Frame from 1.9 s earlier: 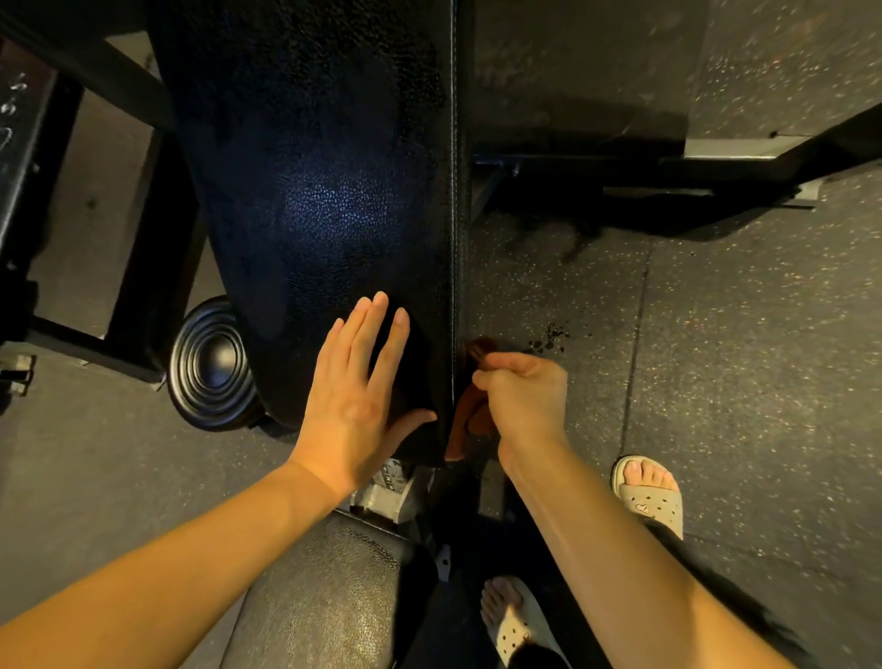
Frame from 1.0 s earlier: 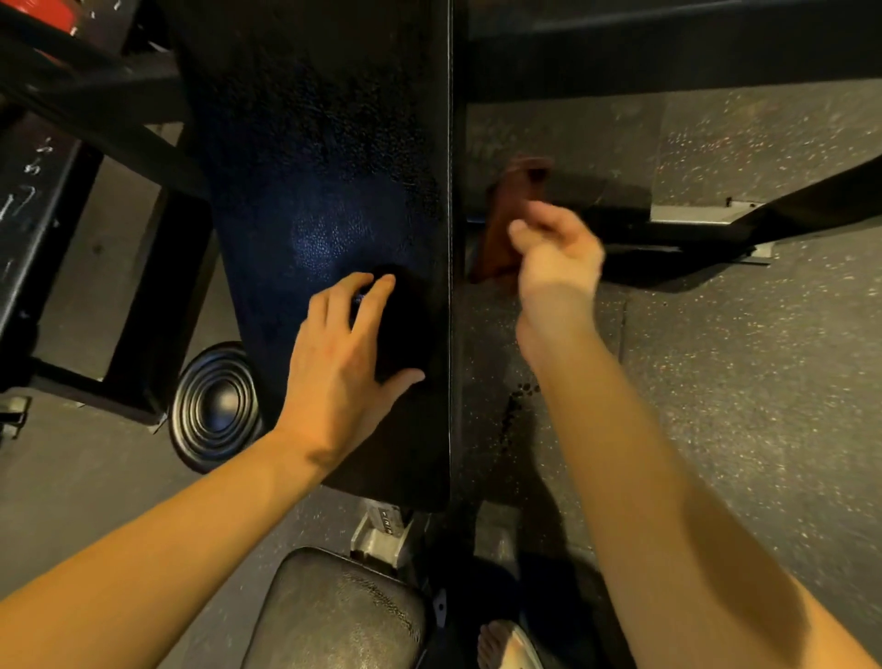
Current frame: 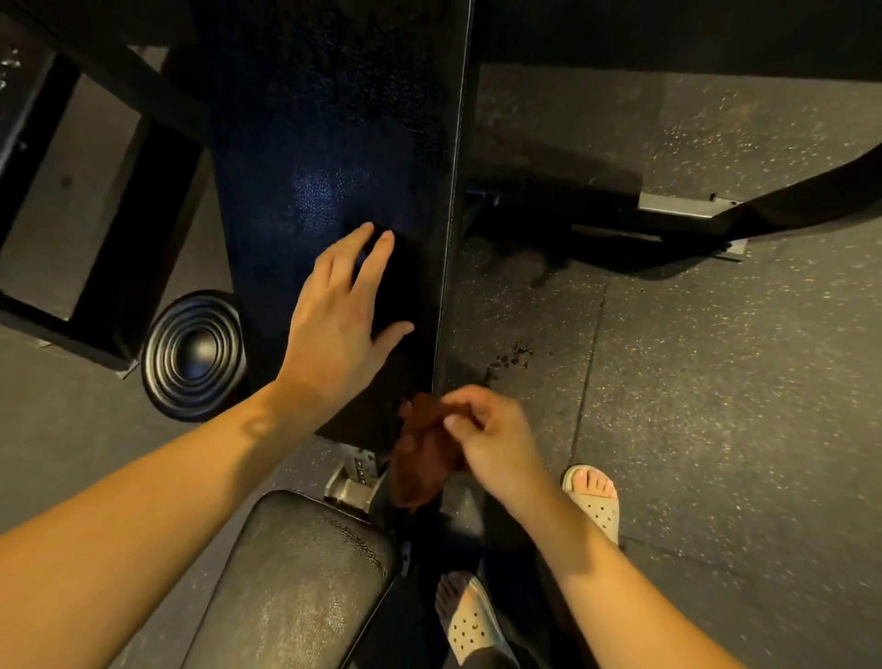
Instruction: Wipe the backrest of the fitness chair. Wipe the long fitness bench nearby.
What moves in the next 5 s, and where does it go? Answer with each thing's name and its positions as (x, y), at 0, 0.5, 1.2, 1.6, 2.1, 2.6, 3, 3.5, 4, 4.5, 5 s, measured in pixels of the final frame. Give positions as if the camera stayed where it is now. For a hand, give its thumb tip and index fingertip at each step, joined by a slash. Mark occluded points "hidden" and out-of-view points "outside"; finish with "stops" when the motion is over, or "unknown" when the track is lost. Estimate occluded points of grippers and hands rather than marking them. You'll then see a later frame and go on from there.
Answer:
reddish-brown cloth: (423, 450) (431, 452) outside hidden hidden hidden hidden hidden outside outside outside
left hand: (407, 323)/(381, 233) (375, 432)/(361, 353) outside unknown
right hand: (453, 416)/(436, 404) (451, 428)/(437, 414) outside unknown

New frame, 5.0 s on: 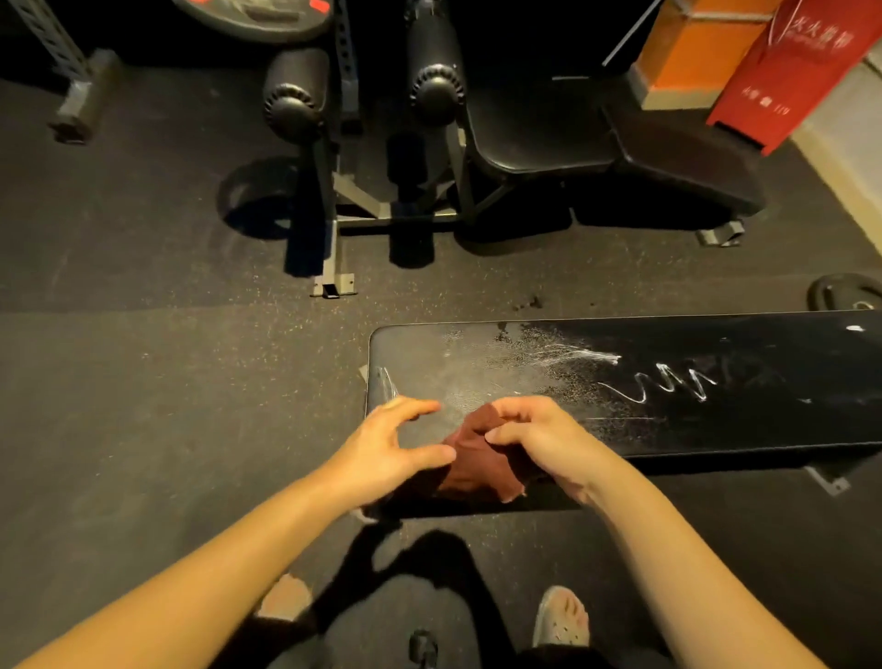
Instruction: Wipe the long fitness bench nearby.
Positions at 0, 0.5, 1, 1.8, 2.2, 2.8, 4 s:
reddish-brown cloth: (477, 461) (454, 438) (441, 461) (449, 420) (470, 360) (501, 372) (384, 371)
left hand: (458, 449)/(447, 412) (434, 445)/(441, 401) (442, 462)/(427, 449) (448, 440)/(443, 439) (394, 458)/(365, 400) (398, 465)/(383, 413) (386, 444)/(372, 398)
right hand: (493, 438)/(469, 428) (453, 428)/(438, 421) (438, 461)/(439, 439) (451, 398)/(447, 389) (471, 358)/(473, 359) (509, 385)/(508, 375) (383, 371)/(385, 369)

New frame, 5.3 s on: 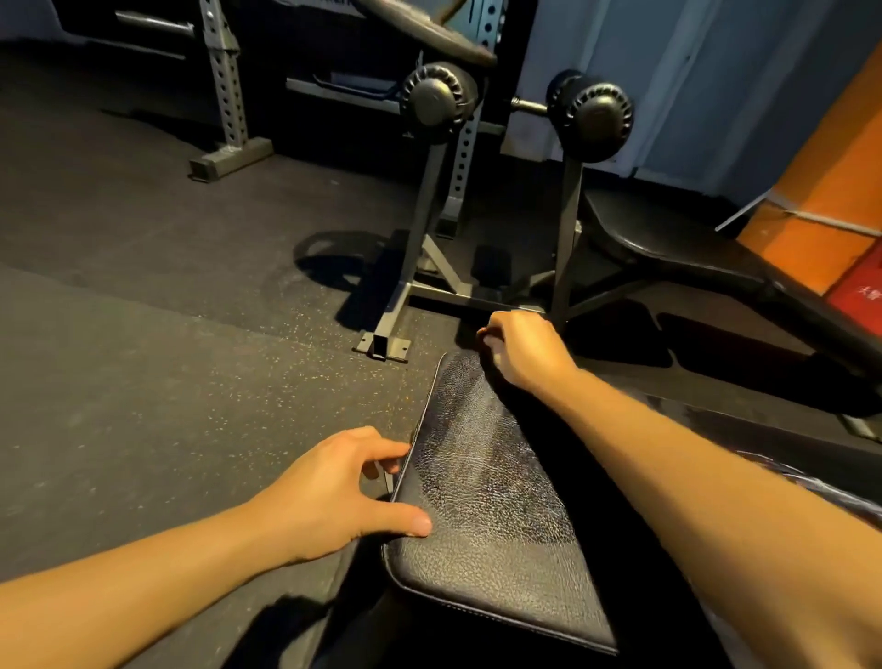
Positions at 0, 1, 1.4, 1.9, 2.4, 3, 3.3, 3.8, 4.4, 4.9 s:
reddish-brown cloth: (485, 345) (519, 412) (726, 473) (873, 568) outside (792, 480) (738, 447) (627, 423) (618, 425) (588, 442)
left hand: (434, 528)/(424, 457) (398, 566)/(430, 450) (492, 543)/(492, 447) (591, 548)/(556, 469) (630, 555)/(601, 483) (628, 496)/(580, 410) (637, 484)/(570, 389) (621, 487)/(541, 397) (580, 476)/(510, 391) (607, 486)/(537, 403)
right hand: (481, 335)/(484, 335) (524, 421)/(523, 412) (719, 467)/(729, 471) (875, 578)/(876, 562) outside (790, 443)/(792, 436) (750, 467)/(755, 452) (642, 425)/(644, 424) (626, 428)/(630, 426) (601, 448)/(601, 440)

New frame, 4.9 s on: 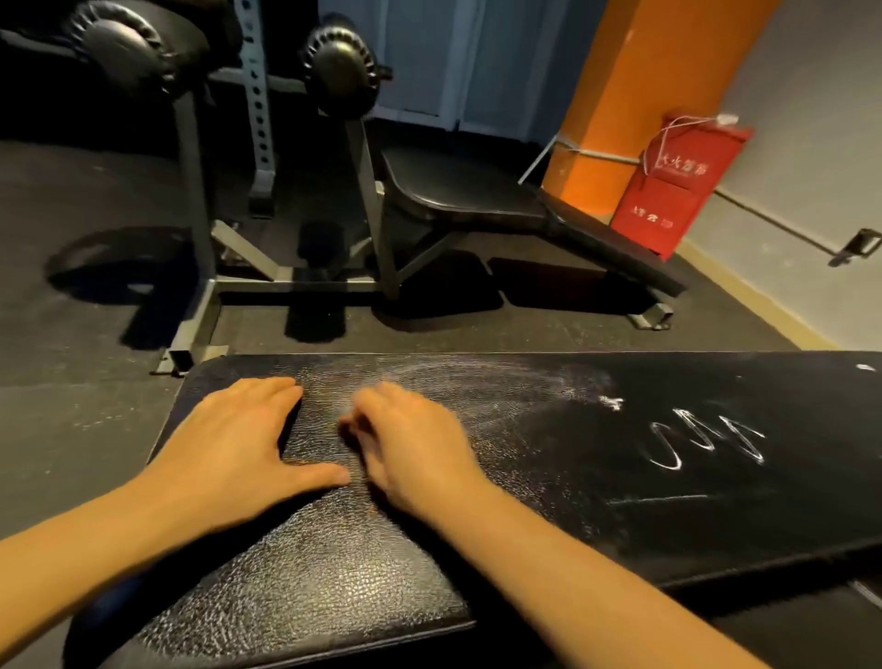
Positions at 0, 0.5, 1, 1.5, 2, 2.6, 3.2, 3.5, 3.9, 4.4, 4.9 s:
reddish-brown cloth: (350, 428) (477, 465) (591, 502) (628, 459) (633, 427) (731, 397) (612, 387) (549, 381) (466, 365) (561, 379) (591, 408)
left hand: (357, 474)/(306, 398) (455, 450)/(428, 397) (519, 496)/(467, 407) (521, 480)/(480, 404) (520, 436)/(478, 400) (501, 435)/(471, 404) (496, 429)/(470, 394) (482, 420)/(459, 378) (484, 422)/(461, 383) (485, 419)/(459, 400) (502, 498)/(453, 414)
right hand: (364, 431)/(364, 421) (485, 470)/(485, 460) (600, 519)/(599, 499) (644, 472)/(637, 463) (650, 442)/(643, 437) (747, 403)/(743, 397) (671, 370)/(677, 359) (557, 388)/(557, 385) (483, 375)/(478, 368) (577, 390)/(572, 384) (608, 427)/(599, 413)

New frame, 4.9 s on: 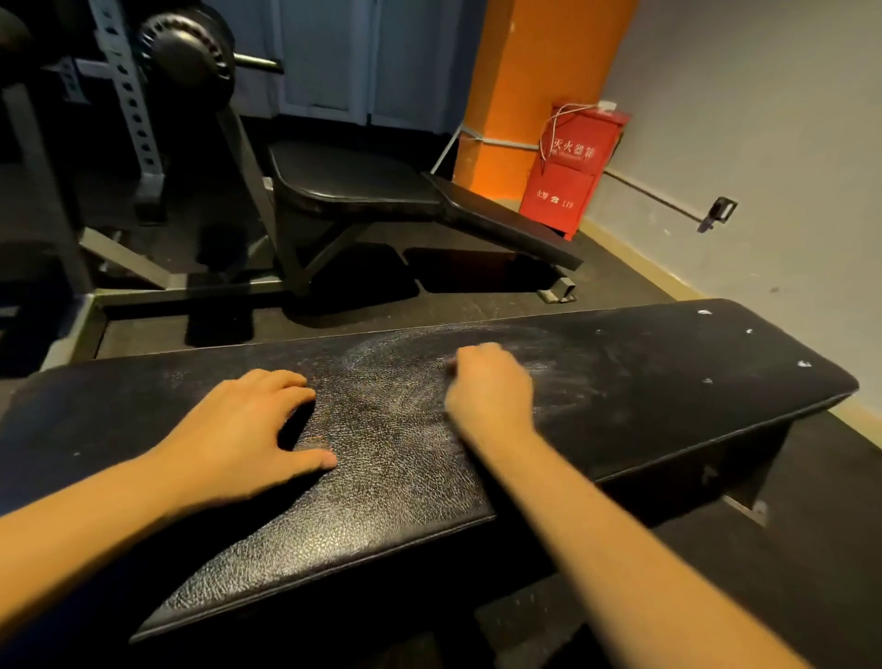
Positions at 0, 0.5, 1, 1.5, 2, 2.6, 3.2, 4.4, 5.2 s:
reddish-brown cloth: (453, 370) (453, 364) (427, 346) (421, 353) (529, 373) (439, 376) (402, 337) (580, 393) (638, 416)
left hand: (342, 455)/(319, 391) (341, 460)/(318, 382) (335, 465)/(326, 382) (335, 465)/(323, 382) (335, 467)/(319, 385) (331, 467)/(318, 386) (306, 435)/(290, 366) (350, 489)/(344, 407) (474, 465)/(452, 422)
right hand: (468, 384)/(462, 374) (469, 368)/(465, 359) (441, 354)/(432, 342) (435, 360)/(426, 347) (542, 366)/(551, 335) (458, 402)/(452, 386) (429, 360)/(416, 338) (598, 413)/(592, 396) (629, 372)/(613, 383)

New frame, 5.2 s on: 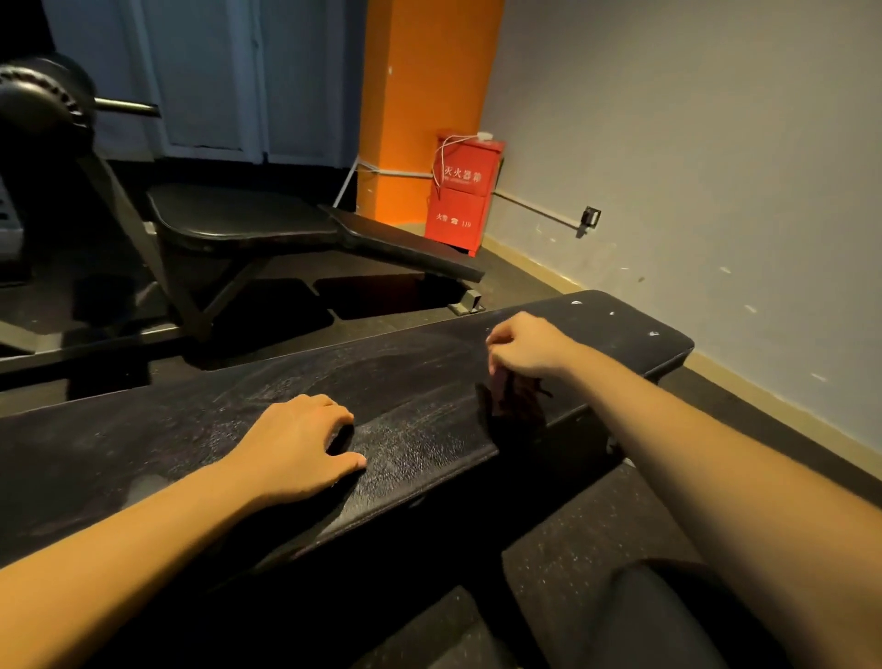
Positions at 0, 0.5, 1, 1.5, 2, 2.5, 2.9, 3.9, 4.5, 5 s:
reddish-brown cloth: (513, 392) (442, 374) (543, 341) (533, 321) (519, 317) (543, 328) (495, 337) hidden hidden hidden
left hand: (369, 457)/(354, 428) (389, 429)/(368, 395) (398, 398)/(371, 380) (372, 368)/(348, 369) (358, 366)/(344, 362) (365, 366)/(345, 363) (379, 363)/(360, 358) (496, 327)/(480, 321) (561, 326)/(532, 316) (584, 340)/(539, 317)
right hand: (500, 355)/(489, 368) (443, 370)/(455, 364) (544, 343)/(553, 329) (533, 326)/(540, 314) (521, 320)/(525, 313) (545, 333)/(550, 324) (493, 339)/(492, 336) (542, 379)/(534, 379) (637, 337)/(632, 337) (635, 343)/(630, 333)

